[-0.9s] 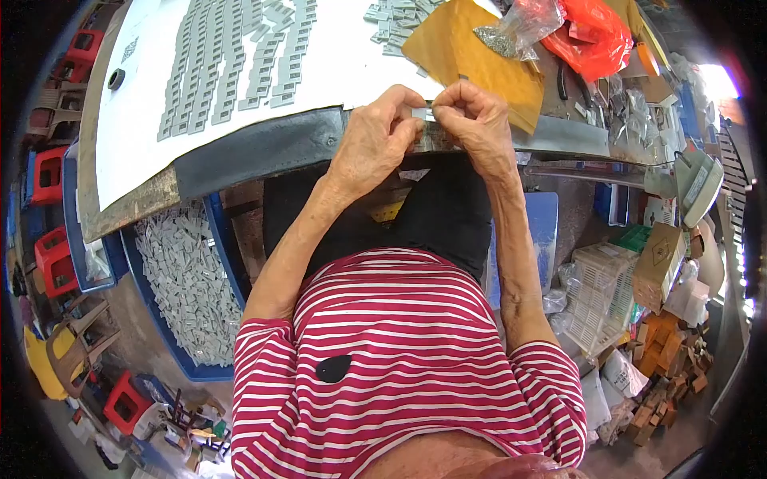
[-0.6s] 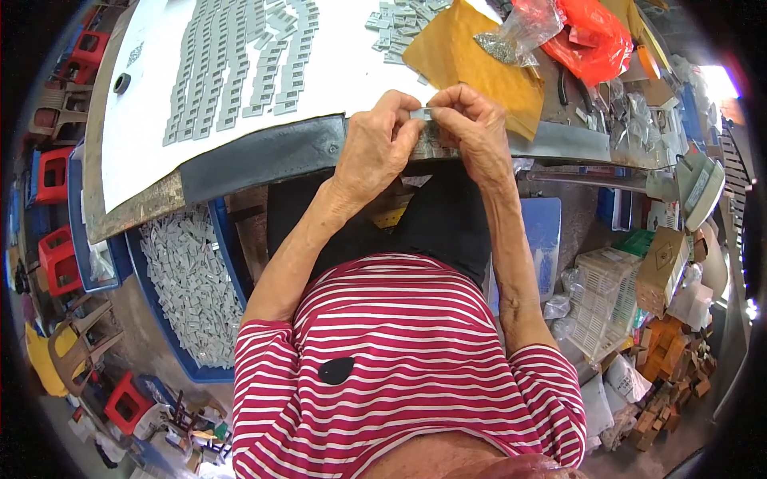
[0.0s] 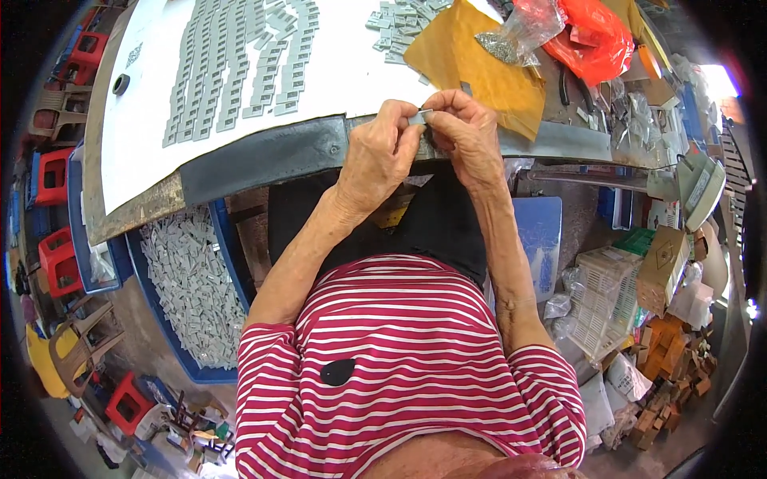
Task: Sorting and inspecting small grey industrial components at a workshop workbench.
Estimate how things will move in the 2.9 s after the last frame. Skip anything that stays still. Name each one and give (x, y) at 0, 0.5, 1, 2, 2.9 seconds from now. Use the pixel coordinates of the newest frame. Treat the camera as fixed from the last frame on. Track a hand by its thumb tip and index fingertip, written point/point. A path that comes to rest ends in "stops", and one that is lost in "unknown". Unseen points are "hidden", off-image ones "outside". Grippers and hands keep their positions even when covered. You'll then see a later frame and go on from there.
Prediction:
small flat grey component: (417, 119) (411, 112) (395, 95) outside hidden
left hand: (418, 128)/(411, 112) (413, 122)/(405, 106) (395, 103)/(388, 88) outside outside
right hand: (428, 115)/(427, 109) (427, 110)/(421, 104) (438, 105)/(431, 97) (467, 120)/(458, 113) (465, 121)/(456, 116)

